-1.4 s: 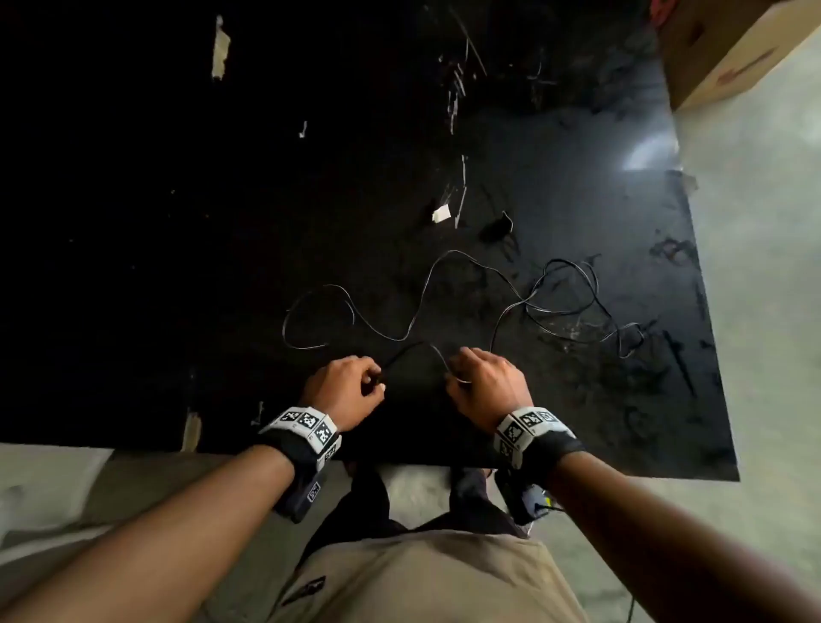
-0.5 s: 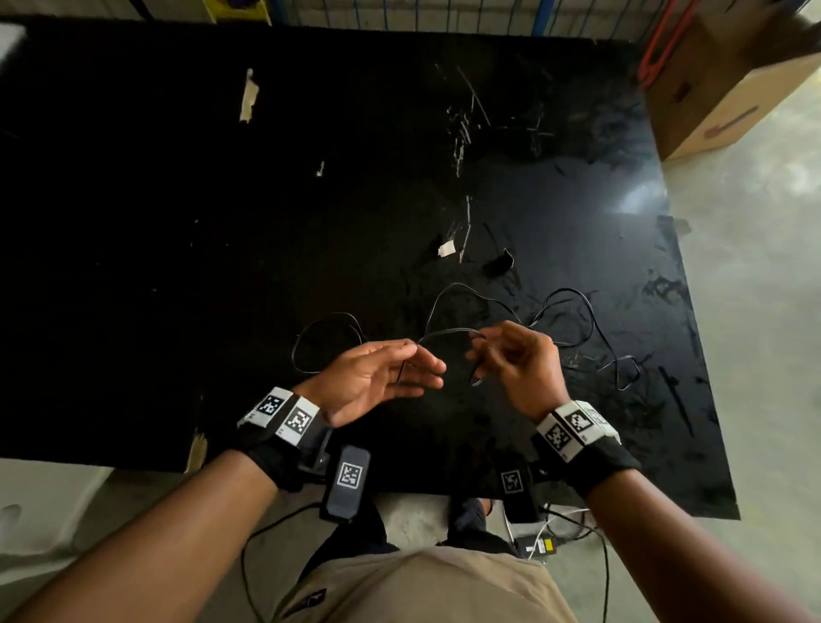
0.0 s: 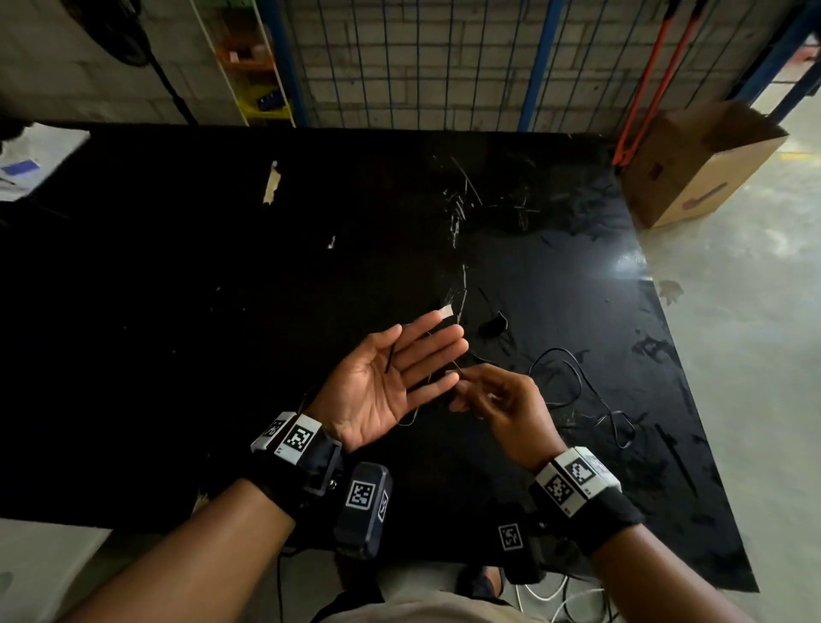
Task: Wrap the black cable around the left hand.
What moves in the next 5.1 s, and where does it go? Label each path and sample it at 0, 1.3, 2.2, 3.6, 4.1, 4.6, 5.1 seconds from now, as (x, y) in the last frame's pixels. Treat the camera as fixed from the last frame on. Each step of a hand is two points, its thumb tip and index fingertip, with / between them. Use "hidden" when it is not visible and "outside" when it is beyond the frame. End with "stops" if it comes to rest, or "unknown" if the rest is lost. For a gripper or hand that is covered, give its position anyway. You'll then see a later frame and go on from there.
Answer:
black cable: (513, 372) (502, 367) (416, 239) (406, 235) (375, 209) (449, 294) (374, 196)
left hand: (400, 329)/(443, 320) (424, 265)/(447, 270) (360, 147)/(414, 107) (389, 153)/(460, 126) (375, 160)/(406, 144) (455, 246)/(515, 248) (335, 132)/(375, 103)
right hand: (461, 385)/(451, 382) (554, 307)/(543, 301) (465, 308)/(445, 299) (480, 277)/(462, 278) (490, 301)/(479, 302) (505, 228)/(489, 221) (445, 314)/(431, 311)

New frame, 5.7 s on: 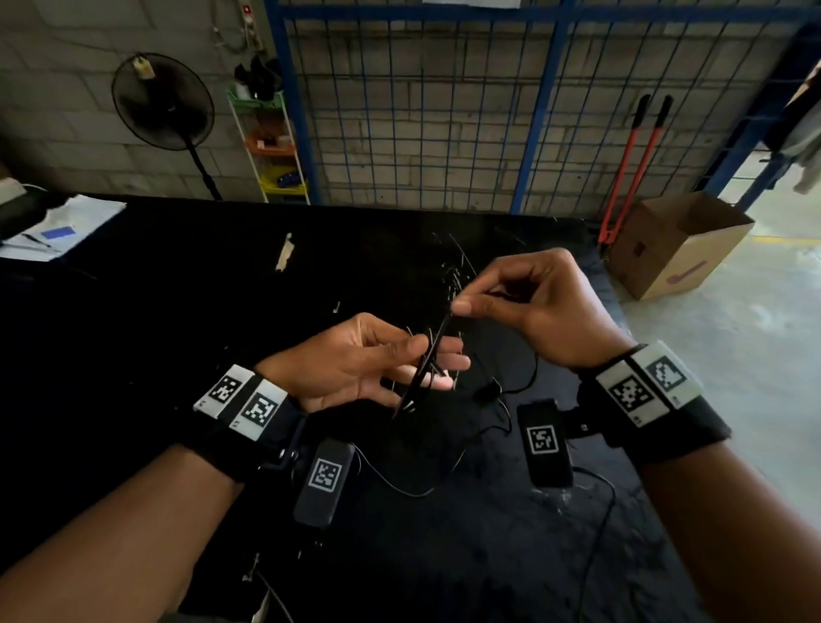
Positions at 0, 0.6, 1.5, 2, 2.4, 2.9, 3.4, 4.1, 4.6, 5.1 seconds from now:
black cable: (422, 369) (407, 313) (418, 368) (395, 297) (373, 275) (416, 365) (407, 311) (417, 333) (431, 379) (384, 279)
left hand: (421, 342)/(451, 352) (387, 267)/(435, 255) (417, 343)/(452, 353) (375, 245)/(422, 239) (368, 248)/(395, 241) (416, 335)/(451, 347) (391, 260)/(442, 254) (432, 320)/(444, 337) (427, 338)/(473, 352) (351, 227)/(405, 213)
right hand: (462, 304)/(463, 304) (423, 365)/(411, 386) (455, 312)/(454, 310) (423, 350)/(407, 376) (414, 360)/(402, 369) (449, 299)/(451, 296) (422, 333)/(412, 362) (441, 335)/(461, 348) (453, 313)/(459, 315) (414, 383)/(392, 384)

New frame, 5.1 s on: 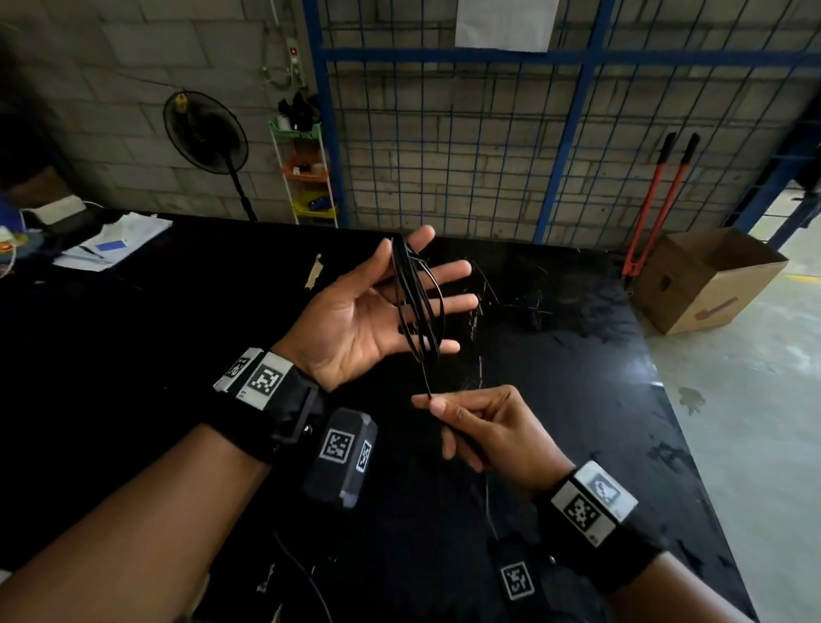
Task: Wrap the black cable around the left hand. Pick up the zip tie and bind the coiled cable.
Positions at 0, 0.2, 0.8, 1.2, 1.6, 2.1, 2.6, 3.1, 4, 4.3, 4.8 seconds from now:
black cable: (417, 299) (403, 300) (434, 394) (403, 291) (408, 309) (427, 385) (433, 398) (436, 439) (441, 448) (435, 426) (426, 418)
left hand: (392, 251)/(440, 241) (389, 267)/(424, 263) (433, 354)/(476, 370) (380, 242)/(426, 232) (403, 282)/(431, 283) (438, 355)/(457, 384) (446, 356)/(447, 396) (453, 395)/(458, 427) (445, 418)/(449, 416) (437, 402)/(440, 403) (425, 397)/(427, 395)
right hand: (439, 399)/(418, 398) (446, 386)/(434, 398) (478, 331)/(465, 319) (454, 369)/(439, 361) (445, 390)/(435, 387) (446, 366)/(453, 357) (459, 371)/(450, 350) (469, 425)/(468, 404) (470, 435)/(472, 414) (522, 404)/(519, 405) (515, 411)/(517, 411)

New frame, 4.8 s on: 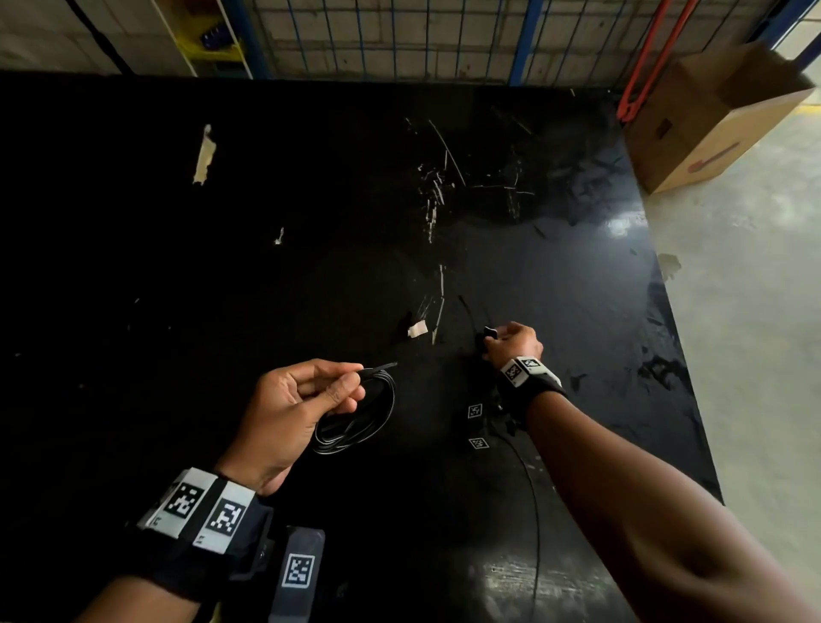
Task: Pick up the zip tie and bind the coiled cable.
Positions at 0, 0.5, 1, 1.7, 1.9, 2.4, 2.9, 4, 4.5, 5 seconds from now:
black cable: (355, 411) (370, 411) (356, 400) (364, 424) (365, 426) (347, 432) (355, 442) (349, 430) (355, 447) (348, 396)
black strap tie: (486, 339) (473, 361) (400, 379) (388, 388) (388, 388) (378, 404) (388, 411) (377, 429) (386, 448) (287, 326)
left hand: (350, 382)/(357, 370) (370, 380)/(373, 369) (376, 383)/(374, 366) (383, 424)/(351, 385) (383, 419)/(384, 391) (358, 405)/(358, 384) (368, 421)/(375, 398) (372, 446)/(375, 405) (385, 468)/(382, 432) (280, 368)/(287, 364)
right hand: (486, 339)/(487, 340) (470, 367)/(464, 357) (408, 410)/(412, 399) (397, 415)/(420, 409) (403, 416)/(423, 413) (384, 448)/(386, 421) (408, 425)/(405, 408) (395, 429)/(401, 413) (400, 440)/(405, 437) (392, 455)/(390, 405)

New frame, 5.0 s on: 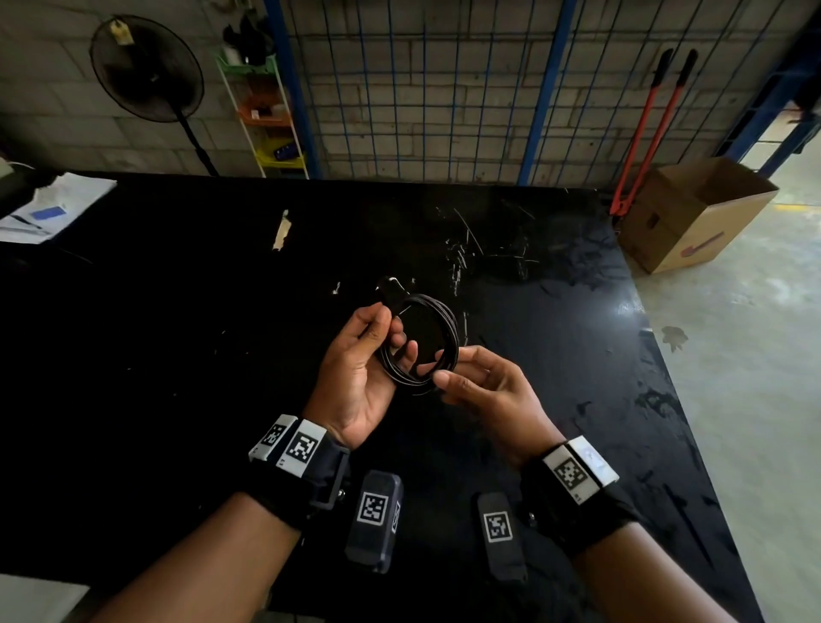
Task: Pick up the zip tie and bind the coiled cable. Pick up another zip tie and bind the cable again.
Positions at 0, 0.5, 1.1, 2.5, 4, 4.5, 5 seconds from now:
black cable: (418, 340) (437, 371) (425, 424) (364, 395) (398, 379) (405, 377) (410, 364)
black strap tie: (391, 292) (405, 384) (402, 456) (351, 429) hidden hidden hidden
black strap tie with white patch: (446, 359) (446, 359) (446, 359) (443, 357) (419, 348) (420, 348) (423, 334)
left hand: (385, 315)/(389, 314) (390, 346)/(400, 324) (419, 392)/(430, 379) (345, 371)/(352, 365) (412, 378)/(411, 363) (415, 374)/(397, 345) (424, 365)/(425, 359)
right hand: (443, 380)/(439, 361) (462, 353)/(450, 332) (458, 402)/(460, 398) (446, 374)/(448, 373) (435, 363)/(443, 355) (429, 366)/(445, 353) (438, 349)/(455, 337)

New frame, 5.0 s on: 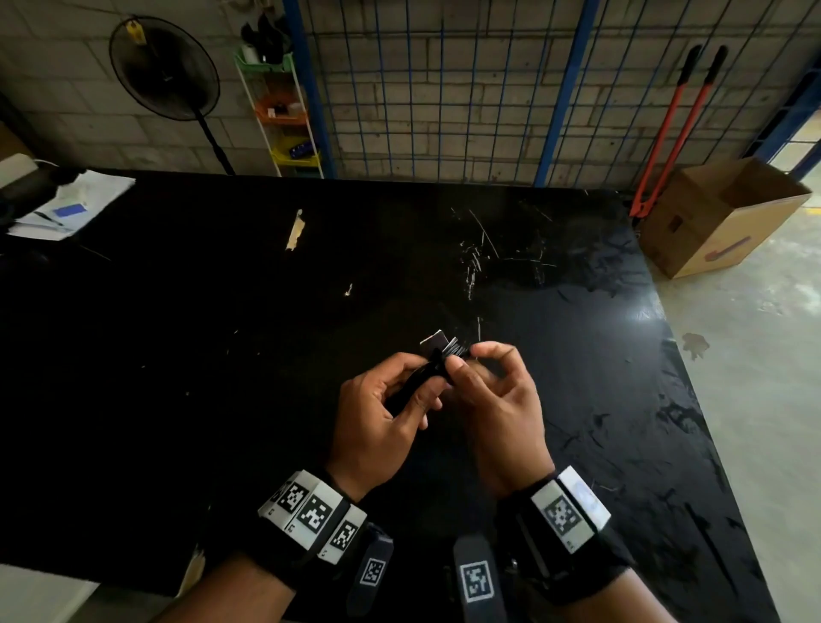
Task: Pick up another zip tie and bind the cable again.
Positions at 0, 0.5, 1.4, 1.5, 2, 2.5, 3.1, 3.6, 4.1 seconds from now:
black cable: (423, 378) (418, 382) (412, 405) (414, 405) (421, 404) (420, 408) (449, 387) (456, 403) (466, 413)
black strap tie: hidden hidden hidden hidden hidden hidden (397, 373) (408, 392) (435, 410)
black strap tie with white patch: (437, 347) (437, 355) (435, 395) (437, 387) (441, 384) (447, 388) (502, 391) (504, 403) (500, 415)
left hand: (438, 379)/(439, 372) (431, 379)/(432, 379) (421, 408)/(431, 400) (421, 392)/(429, 401) (425, 376)/(432, 386) (423, 373)/(433, 379) (401, 389)/(407, 370) (407, 393)/(408, 394) (431, 409)/(428, 408)
right hand: (453, 362)/(471, 350) (449, 381)/(440, 363) (445, 404)/(442, 396) (444, 397)/(443, 389) (446, 393)/(451, 385) (446, 397)/(451, 379) (499, 397)/(498, 386) (500, 409)/(504, 405) (501, 423)/(499, 415)

